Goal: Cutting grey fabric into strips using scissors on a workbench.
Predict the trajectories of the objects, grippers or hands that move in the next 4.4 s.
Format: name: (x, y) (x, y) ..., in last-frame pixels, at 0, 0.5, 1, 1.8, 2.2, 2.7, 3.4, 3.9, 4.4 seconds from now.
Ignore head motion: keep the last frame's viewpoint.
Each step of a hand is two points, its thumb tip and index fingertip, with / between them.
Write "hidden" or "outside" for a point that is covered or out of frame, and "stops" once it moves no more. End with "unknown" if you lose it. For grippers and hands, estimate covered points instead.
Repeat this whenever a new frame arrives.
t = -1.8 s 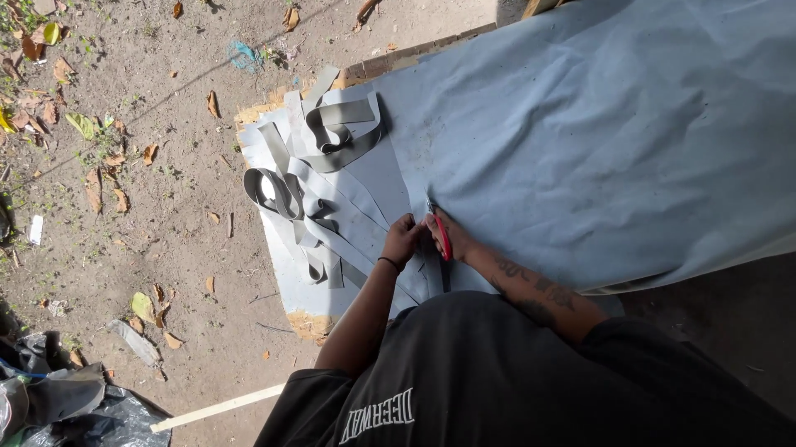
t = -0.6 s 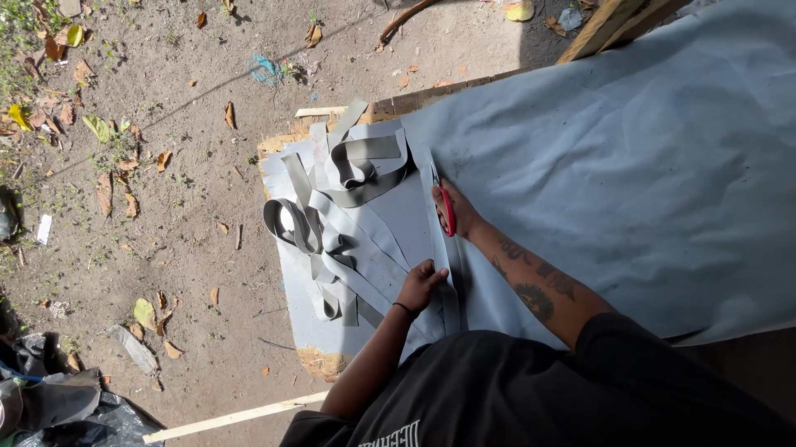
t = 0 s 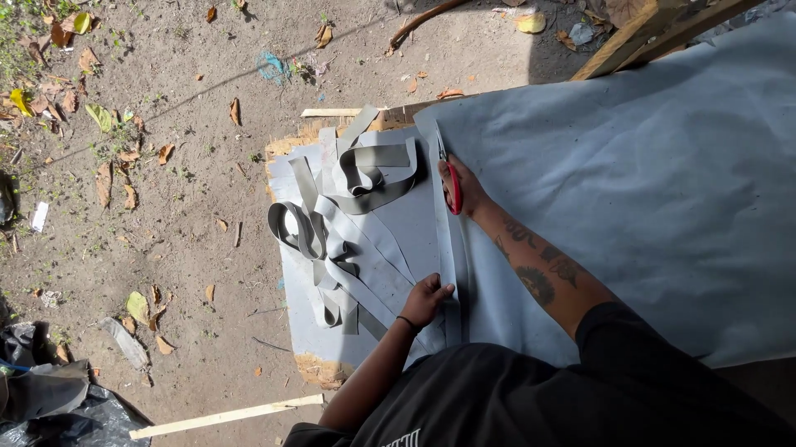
red-handled scissors: (450, 178) (446, 128) (538, 240) (627, 397) outside outside outside outside outside
large grey fabric sheet: (628, 211) (637, 211) (637, 211) (637, 211) (640, 223) (652, 233) (696, 269) (662, 263) (666, 276)
grey fabric strip: (444, 242) (433, 238) (425, 246) (387, 211) stops
left hand: (452, 284)/(443, 294) (453, 287)/(445, 295) (427, 278)/(429, 281) (478, 289)/(470, 273) (570, 298)/(548, 258) (579, 261)/(561, 221) (503, 388)/(501, 389) (501, 392)/(488, 374) (493, 409)/(486, 399)
right hand: (438, 160)/(435, 163) (437, 113)/(439, 107) (536, 222)/(526, 210) (634, 382)/(621, 364) outside outside/(635, 435) outside outside outside

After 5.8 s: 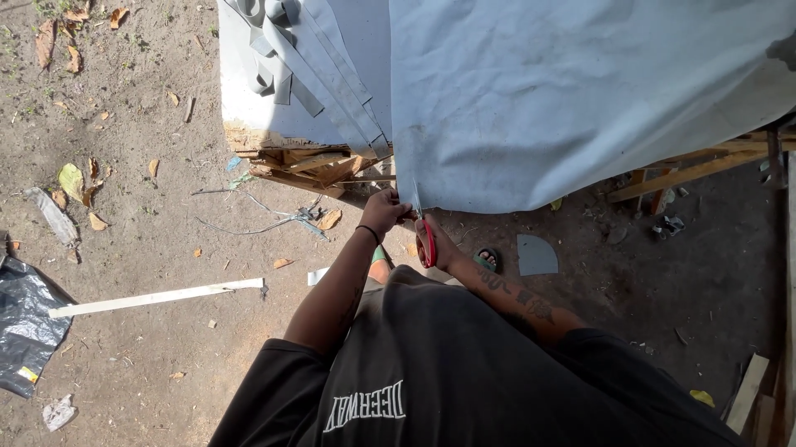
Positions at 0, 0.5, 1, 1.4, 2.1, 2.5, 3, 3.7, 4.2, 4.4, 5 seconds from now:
red-handled scissors: (424, 232) (424, 222) (418, 205) (419, 193) (422, 176) (422, 161) (416, 150) (406, 119) (394, 103) (392, 99) (390, 80)
large grey fabric sheet: (585, 68) (586, 70) (582, 65) (584, 55) (586, 42) (591, 32) (586, 30) (555, 25) (554, 16) (552, 18) (549, 10)
grey fabric strip: hidden (408, 193) (405, 195) (404, 194) (406, 184) (405, 181) (400, 175) (380, 161) (374, 151) (374, 155) (372, 144)
left hand: (411, 205)/(407, 198) (412, 205)/(407, 202) (409, 210)/(403, 209) (412, 213)/(404, 212) (412, 216)/(403, 214) (410, 221)/(399, 218) (404, 227)/(390, 223) (373, 223)/(364, 216) (363, 226)/(356, 221) (368, 226)/(362, 224) (360, 223)/(359, 226)
right hand: (416, 220)/(411, 224) (415, 207)/(414, 215) (410, 189)/(409, 189) (409, 177)/(408, 184) (412, 158)/(413, 157) (412, 142)/(414, 138) (406, 129)/(404, 136) (394, 93)/(406, 96) (382, 79)/(390, 84) (381, 72)/(390, 78) (381, 55)/(391, 62)

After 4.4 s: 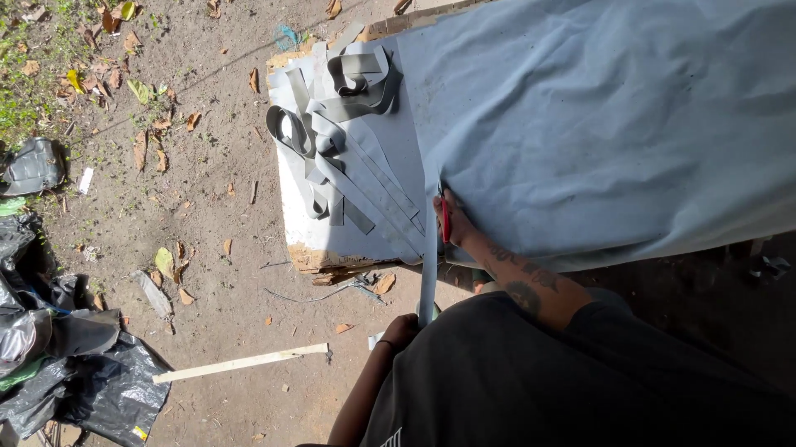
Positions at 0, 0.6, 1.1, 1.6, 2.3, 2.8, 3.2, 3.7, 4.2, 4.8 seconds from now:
red-handled scissors: (444, 214) (440, 196) (434, 174) (428, 149) (418, 119) (412, 98) (406, 76) (402, 55) (404, 42) (451, 88)
large grey fabric sheet: (603, 130) (599, 121) (592, 112) (584, 96) (579, 92) (581, 90) (578, 92) (578, 84) (576, 82) (590, 85)
grey fabric strip: (430, 258) (427, 246) (425, 242) (419, 227) (414, 213) (414, 205) (409, 203) (407, 191) (407, 181) (397, 168)
left hand: (431, 332)/(424, 328) (423, 328)/(422, 328) (423, 327)/(418, 329) (406, 332)/(408, 332) (407, 331)/(410, 334) (406, 334)/(410, 337) (408, 334)/(409, 339) (409, 333)/(411, 340) (411, 327)/(412, 332) (387, 259)/(382, 258)
right hand: (432, 195)/(439, 190) (431, 180)/(439, 175) (422, 155)/(429, 152) (417, 130)/(426, 128) (405, 100)/(405, 101) (398, 75)/(401, 90) (392, 53)/(398, 70) (388, 31)/(393, 51) (389, 20)/(396, 35) (437, 76)/(436, 84)

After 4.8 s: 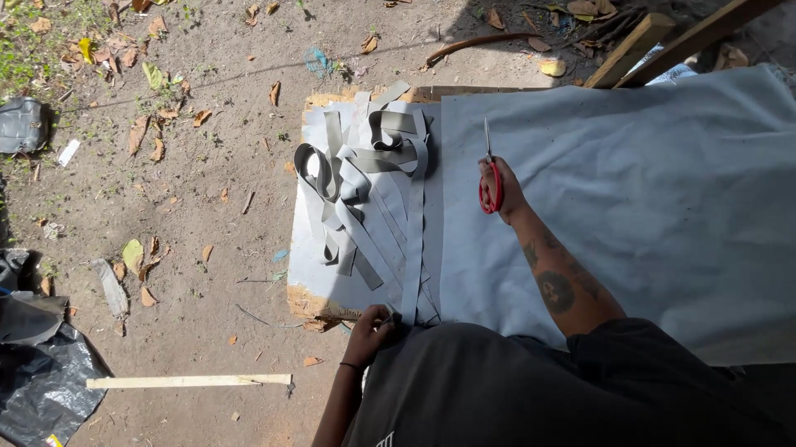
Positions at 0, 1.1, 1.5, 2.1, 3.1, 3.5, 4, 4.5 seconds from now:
red-handled scissors: (491, 176) outside outside outside outside (448, 428) (438, 403) (437, 383)
large grey fabric sheet: (628, 211) (625, 256) (650, 291) (635, 299) (624, 347) (612, 347) (595, 342) (574, 320)
grey fabric strip: (415, 230) (377, 219) stops
left hand: (391, 325)/(387, 322) (473, 277)/(476, 249) (456, 341)/(454, 349) (460, 368)/(455, 352) (446, 399)/(440, 378) (440, 404)/(435, 385) (429, 405)/(424, 391) (424, 407)/(418, 396)
right hand: (481, 163)/(477, 168) (522, 436)/(522, 430) outside outside (448, 438)/(443, 424) (440, 415)/(436, 419) (433, 394)/(430, 384) (430, 372)/(436, 358)

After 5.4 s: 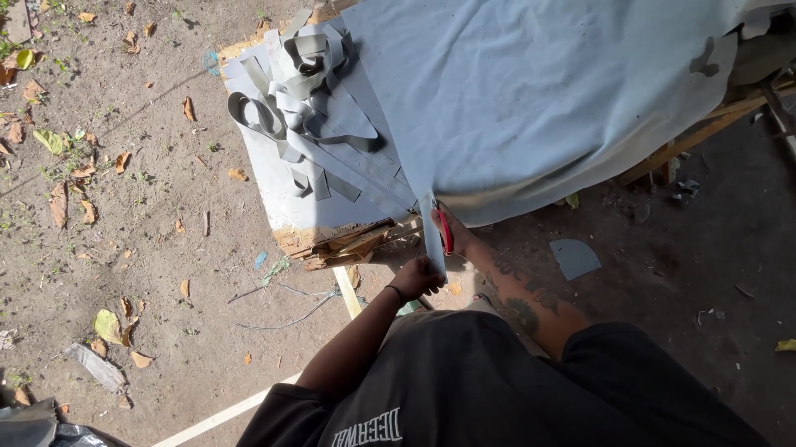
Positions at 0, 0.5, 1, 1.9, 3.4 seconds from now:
red-handled scissors: (442, 223) (438, 205) (433, 189) (422, 153) (390, 102)
large grey fabric sheet: (535, 89) (543, 80) (550, 61) (548, 50) (532, 42)
grey fabric strip: (432, 241) (429, 235) (426, 225) (417, 216) (391, 179)
left hand: (445, 278)/(439, 277) (441, 279)/(437, 282) (442, 277)/(433, 276) (438, 283)/(423, 286) (403, 256)/(401, 276)
right hand: (432, 207)/(432, 198) (425, 188)/(426, 187) (420, 172)/(421, 171) (409, 134)/(406, 140) (377, 82)/(382, 89)

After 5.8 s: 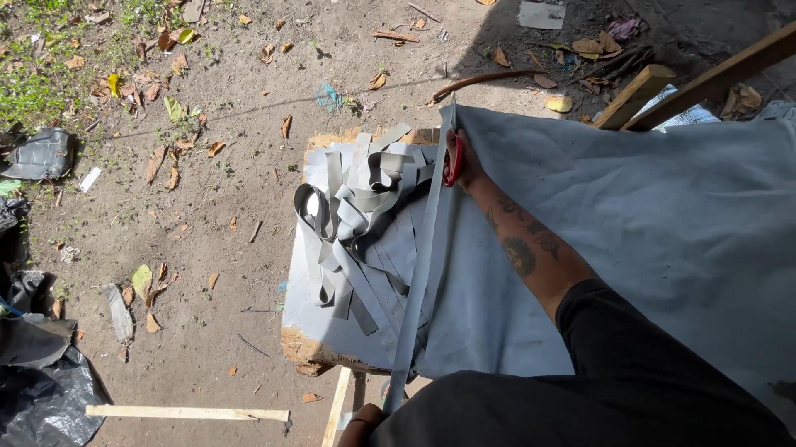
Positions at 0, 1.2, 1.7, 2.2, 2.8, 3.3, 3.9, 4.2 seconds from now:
red-handled scissors: (453, 149) outside outside outside outside outside outside outside
large grey fabric sheet: hidden (603, 288) (593, 283) (578, 289) (576, 332) (573, 327) (576, 362) (580, 363)
right hand: (447, 129)/(446, 138) (514, 438)/(517, 431) outside outside outside outside outside/(425, 438) outside

